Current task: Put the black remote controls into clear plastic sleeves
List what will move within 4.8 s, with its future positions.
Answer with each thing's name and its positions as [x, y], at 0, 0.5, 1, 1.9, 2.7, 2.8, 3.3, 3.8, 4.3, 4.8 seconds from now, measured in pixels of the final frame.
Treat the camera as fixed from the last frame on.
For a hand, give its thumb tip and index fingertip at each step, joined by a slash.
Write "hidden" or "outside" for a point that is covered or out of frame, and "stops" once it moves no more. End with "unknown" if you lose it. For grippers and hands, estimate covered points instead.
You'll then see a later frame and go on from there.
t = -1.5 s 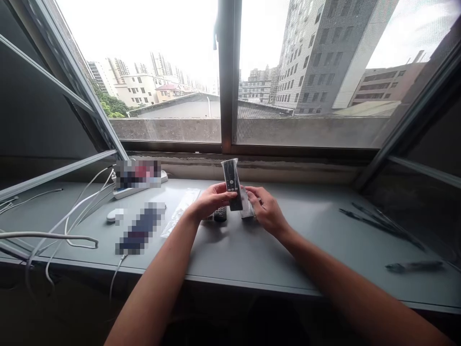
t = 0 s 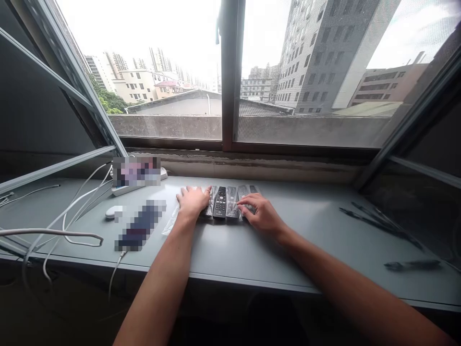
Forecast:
clear plastic sleeve: [176, 213] [183, 211] [212, 199] [220, 194] [236, 186] [237, 184] [230, 180] [226, 175] [215, 177] [216, 178]
left hand: [210, 185]/[202, 190] [214, 180]/[212, 171] [243, 196]/[241, 179] [240, 191]/[241, 192] [237, 188]/[238, 192] [238, 187]/[238, 190] [229, 180]/[236, 181] [218, 168]/[224, 170] [222, 176]/[223, 176] [224, 178]/[227, 178]
right hand: [241, 207]/[237, 207] [242, 204]/[238, 199] [246, 197]/[242, 195] [247, 195]/[246, 195] [254, 189]/[252, 183] [253, 190]/[252, 183] [237, 205]/[239, 198] [252, 191]/[249, 190] [251, 194]/[244, 184] [248, 197]/[242, 186]

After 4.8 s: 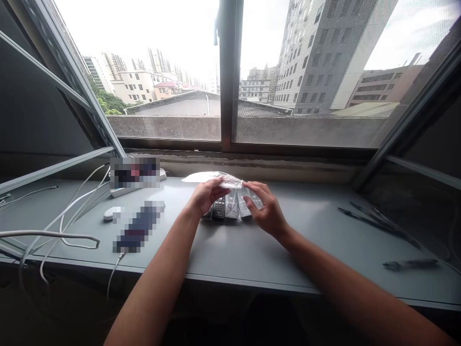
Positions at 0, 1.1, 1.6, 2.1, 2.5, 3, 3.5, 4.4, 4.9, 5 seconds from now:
clear plastic sleeve: [214, 179] [218, 181] [212, 178] [210, 180] [207, 182] [207, 178] [198, 174] [200, 177] stops
black remote control: [219, 207] [219, 207] [219, 207] [219, 207] [219, 207] [219, 207] [218, 199] [258, 186] [264, 180] [261, 182]
left hand: [223, 178]/[225, 179] [227, 177]/[233, 175] [203, 169]/[210, 164] [198, 168]/[207, 169] [205, 171]/[205, 168] [206, 172]/[205, 171] [194, 163]/[197, 165] [197, 167]/[199, 169] stops
right hand: [247, 198]/[241, 186] [235, 213]/[233, 185] [233, 217]/[229, 189] unknown

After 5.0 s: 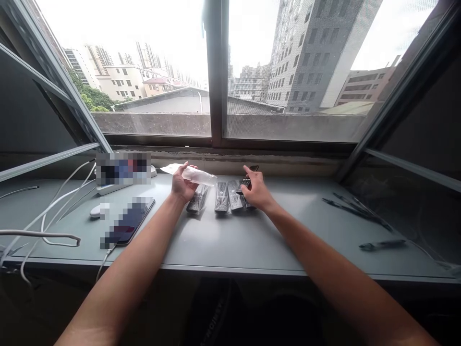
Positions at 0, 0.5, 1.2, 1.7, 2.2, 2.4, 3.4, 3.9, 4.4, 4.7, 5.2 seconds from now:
clear plastic sleeve: [191, 174] [190, 174] [190, 174] [190, 173] [189, 173] [190, 173] [184, 173] [192, 170] [207, 172] [198, 165] [210, 165]
black remote control: [249, 176] [237, 177] [241, 176] [241, 176] [240, 181] [239, 181] [230, 188] [224, 199] [226, 193] [220, 184] [226, 183]
left hand: [188, 164]/[189, 165] [187, 164]/[189, 166] [189, 165]/[191, 167] [189, 164]/[191, 166] [188, 165]/[190, 166] [188, 165]/[190, 166] [181, 165]/[184, 166] [196, 162]/[199, 165] [215, 175]/[217, 166] [207, 167]/[205, 161] [213, 169]/[216, 165]
right hand: [242, 187]/[244, 166] [239, 181]/[245, 169] [246, 174]/[236, 174] [247, 173]/[236, 176] [236, 182]/[234, 178] [230, 188]/[229, 180] [227, 183]/[226, 189] [219, 195]/[218, 194] [222, 192]/[225, 177] [222, 193]/[221, 189] [224, 188]/[224, 179]

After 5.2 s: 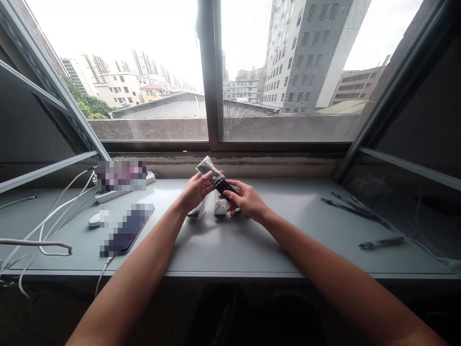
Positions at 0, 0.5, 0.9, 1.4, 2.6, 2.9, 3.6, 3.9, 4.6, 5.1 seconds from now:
clear plastic sleeve: [208, 169] [204, 166] [206, 171] [210, 173] [212, 175] [217, 177] [214, 180] [202, 180] [210, 179] [218, 184]
black remote control: [224, 187] [221, 185] [219, 183] [220, 183] [217, 183] [215, 176] [208, 176] [198, 177] [210, 180] [218, 184]
left hand: [211, 174]/[214, 170] [212, 174]/[206, 162] [204, 168]/[205, 163] [210, 172]/[209, 165] [212, 176]/[216, 171] [216, 177]/[221, 175] [204, 173]/[210, 169] [194, 173]/[198, 169] [204, 168]/[209, 172] [216, 176]/[224, 179]
right hand: [222, 192]/[223, 182] [223, 192]/[224, 182] [223, 193]/[226, 181] [223, 192]/[225, 181] [223, 197]/[226, 188] [226, 192]/[228, 191] [228, 191]/[228, 189] [234, 181]/[229, 179] [221, 205]/[218, 181] [231, 202]/[219, 188]

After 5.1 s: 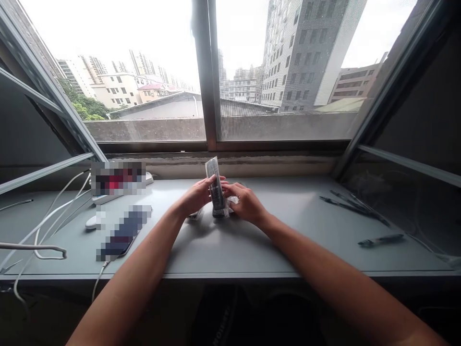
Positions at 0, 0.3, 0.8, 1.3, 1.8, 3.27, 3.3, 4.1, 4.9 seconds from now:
clear plastic sleeve: [215, 184] [216, 185] [203, 194] [207, 205] stops
black remote control: [215, 185] [216, 186] [203, 194] [207, 204] stops
black remote control: hidden hidden hidden hidden [243, 196] [220, 197] [220, 197] [223, 202] [228, 205]
clear plastic sleeve: hidden hidden hidden hidden [243, 196] [218, 195] [218, 195] [218, 193] [215, 187]
left hand: [214, 176]/[222, 179] [217, 179]/[226, 178] [211, 187]/[202, 169] [213, 191]/[215, 184] [218, 194]/[217, 190] [205, 170]/[207, 178] [206, 170]/[207, 178] [211, 174]/[217, 182] [212, 175]/[216, 185]
right hand: [229, 201]/[217, 188] [228, 197]/[219, 188] [230, 189]/[229, 182] [228, 194]/[226, 190] [242, 191]/[239, 185] [217, 203]/[221, 207] [217, 203]/[220, 207] [215, 202]/[219, 205] [216, 199]/[219, 201]

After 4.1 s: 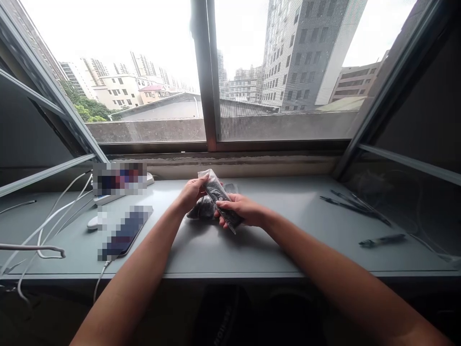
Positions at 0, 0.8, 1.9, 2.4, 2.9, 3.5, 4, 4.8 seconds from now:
black remote control: [223, 202] [228, 205] [232, 207] [241, 194] [234, 209] [231, 223] [231, 214] [237, 199]
clear plastic sleeve: [218, 193] [214, 187] [209, 178] [182, 172] [206, 180] [200, 200] [187, 199] [165, 197]
left hand: [210, 174]/[217, 182] [212, 175]/[216, 185] [215, 179]/[219, 189] [183, 167]/[184, 173] [210, 177]/[214, 181] [193, 172]/[200, 173] [190, 182]/[183, 173] [183, 193]/[180, 191]
right hand: [215, 203]/[219, 205] [216, 200]/[219, 201] [218, 197]/[219, 197] [227, 182]/[228, 186] [219, 204]/[210, 202] [217, 229]/[204, 225] [217, 212]/[206, 208] [236, 177]/[220, 187]

